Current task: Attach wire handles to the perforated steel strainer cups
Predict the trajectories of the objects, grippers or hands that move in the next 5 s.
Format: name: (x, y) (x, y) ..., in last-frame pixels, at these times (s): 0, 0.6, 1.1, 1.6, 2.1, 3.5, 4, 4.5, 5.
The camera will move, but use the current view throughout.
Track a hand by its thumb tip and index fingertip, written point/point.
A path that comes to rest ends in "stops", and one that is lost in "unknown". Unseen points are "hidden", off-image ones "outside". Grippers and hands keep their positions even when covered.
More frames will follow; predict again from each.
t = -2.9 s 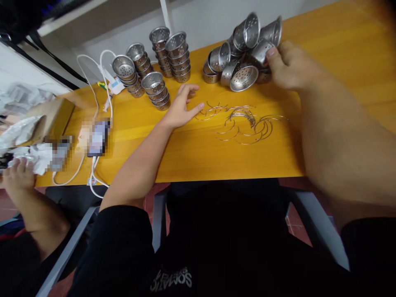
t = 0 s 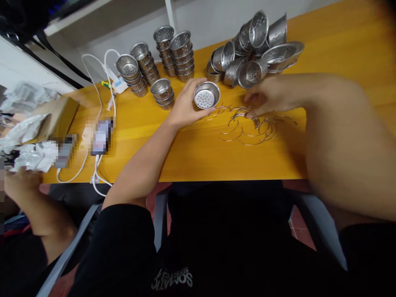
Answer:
perforated steel strainer cup: (206, 97) (198, 91) (199, 93) (201, 97) (201, 99) stops
perforated steel strainer cup: (233, 74) (233, 74) (233, 74) (216, 92) (232, 83) (239, 78) stops
perforated steel strainer cup: (251, 74) (251, 74) (251, 74) (251, 74) (251, 74) (251, 74) (264, 84) (269, 84) (269, 84)
left hand: (213, 111)/(205, 80) (206, 104)/(196, 75) (207, 107)/(198, 83) (209, 111)/(202, 88) (210, 112)/(203, 89) (211, 115)/(204, 91) stops
right hand: (243, 117)/(244, 104) (235, 108)/(233, 110) (227, 98)/(229, 98) (215, 97)/(220, 97) (237, 84)/(237, 82) (294, 15)/(276, 20) (277, 44)/(273, 44) (294, 29)/(287, 33) (257, 66)/(259, 64)

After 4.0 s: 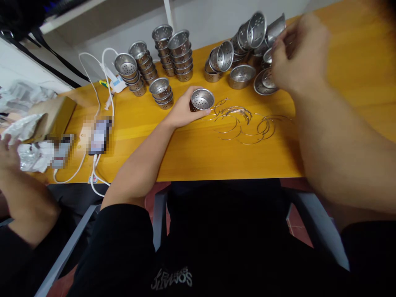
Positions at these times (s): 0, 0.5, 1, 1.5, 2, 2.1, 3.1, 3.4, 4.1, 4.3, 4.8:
perforated steel strainer cup: (202, 100) (202, 100) (202, 100) (202, 99) (202, 92) (201, 92) (201, 93) (203, 92) (200, 94) (202, 93) (207, 94)
curved wire handle: hidden hidden (250, 58) (242, 62) (228, 74) (228, 74) (229, 79) (224, 84) (216, 85) stops
left hand: (211, 114)/(204, 91) (211, 115)/(204, 91) (211, 114)/(204, 92) (209, 114)/(203, 88) (203, 106)/(201, 82) (203, 105)/(201, 82) (208, 106)/(201, 82) (206, 104)/(204, 80) (211, 109)/(203, 82) (211, 109)/(204, 77) (216, 109)/(208, 80)
right hand: (276, 44)/(272, 43) (293, 29)/(286, 32) (256, 65)/(258, 64) (235, 64)/(242, 66) (220, 79)/(223, 74) (221, 78)/(223, 74) (218, 76)/(225, 78) (216, 83)/(218, 82) (212, 86)/(216, 88) stops

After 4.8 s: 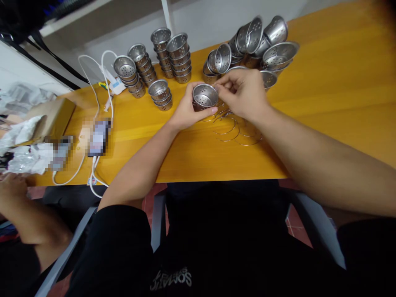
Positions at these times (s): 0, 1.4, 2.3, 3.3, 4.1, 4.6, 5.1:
perforated steel strainer cup: (205, 97) (207, 99) (204, 100) (200, 97) (240, 67) stops
curved wire handle: (212, 86) (209, 90) (206, 101) (202, 100) hidden hidden hidden
left hand: (214, 111)/(206, 82) (217, 111)/(208, 87) (214, 115)/(208, 89) (207, 114)/(203, 83) (202, 106)/(199, 89) (203, 100)/(201, 82) (172, 88)/(152, 77)
right hand: (209, 89)/(211, 91) (204, 88)/(208, 92) (203, 104)/(215, 99) (205, 111)/(203, 103) (240, 79)/(243, 71) (238, 71)/(242, 61) (225, 78)/(224, 80)

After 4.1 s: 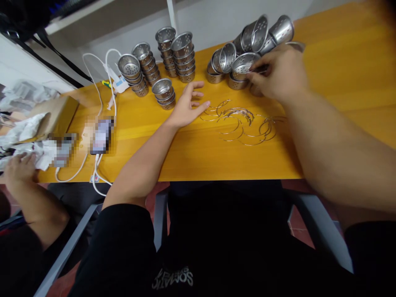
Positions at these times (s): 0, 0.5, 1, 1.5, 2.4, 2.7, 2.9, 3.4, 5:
perforated steel strainer cup: (162, 89) (162, 89) (163, 85) (165, 84) (202, 94) (202, 94) (202, 94) (202, 94) (195, 89)
left hand: (206, 105)/(203, 88) (208, 98)/(206, 81) (176, 87)/(156, 75) (182, 86)/(160, 77) (211, 111)/(200, 74) (212, 111)/(200, 74) (211, 110)/(199, 74) (212, 110)/(201, 79) (204, 104)/(194, 75)
right hand: (245, 78)/(248, 70) (243, 70)/(247, 59) (231, 76)/(230, 78) (227, 82)/(228, 85) (231, 115)/(233, 112) (230, 114)/(230, 113) (232, 111)/(226, 112) (225, 113)/(224, 112) (222, 106)/(221, 107)

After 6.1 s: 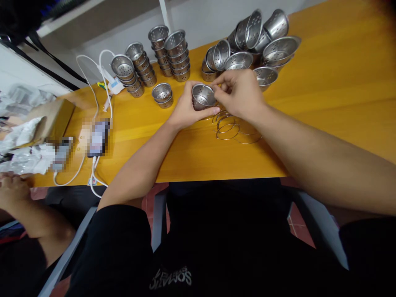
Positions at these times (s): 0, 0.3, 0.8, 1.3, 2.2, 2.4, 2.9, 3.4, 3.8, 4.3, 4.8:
perforated steel strainer cup: (204, 97) (203, 97) (202, 97) (201, 96) (198, 93) (196, 92) (245, 42) (240, 56) stops
curved wire handle: (209, 87) (206, 89) (205, 97) (203, 95) (198, 98) hidden hidden hidden hidden hidden hidden
left hand: (215, 112)/(203, 85) (213, 108)/(204, 88) (212, 113)/(205, 89) (211, 112)/(204, 87) (207, 108)/(199, 83) (208, 107)/(197, 81) (205, 98)/(195, 71) (203, 99)/(199, 83) (205, 99)/(199, 83) (181, 87)/(168, 63) (181, 100)/(163, 85)
right hand: (204, 87)/(204, 88) (202, 84)/(203, 90) (203, 94)/(211, 97) (202, 89)/(202, 90) (201, 110)/(194, 99) (203, 105)/(199, 98) (240, 57)/(246, 51) (237, 69)/(244, 60) (233, 70)/(244, 47) (224, 83)/(221, 80) (217, 112)/(211, 99)

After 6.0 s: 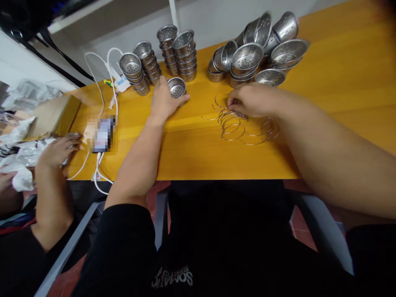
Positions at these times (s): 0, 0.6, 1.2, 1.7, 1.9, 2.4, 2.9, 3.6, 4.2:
perforated steel strainer cup: (176, 87) (205, 95) (207, 97) (203, 91) (201, 92) (201, 90) (204, 91) (202, 88) (203, 86)
curved wire handle: hidden hidden hidden (217, 116) (217, 113) (232, 95) (224, 76) (234, 81) (233, 80)
left hand: (189, 98)/(171, 84) (211, 113)/(208, 81) (214, 118)/(208, 81) (214, 107)/(207, 81) (215, 106)/(207, 82) (214, 102)/(203, 77) (214, 105)/(206, 79) (212, 101)/(203, 75) (206, 102)/(200, 71)
right hand: (225, 108)/(228, 108) (228, 119)/(225, 112) (228, 116)/(225, 118) (218, 113)/(216, 114) (218, 114)/(213, 111) (223, 98)/(224, 95) (225, 80)/(228, 83) (225, 74)/(227, 77) (231, 77)/(228, 78)

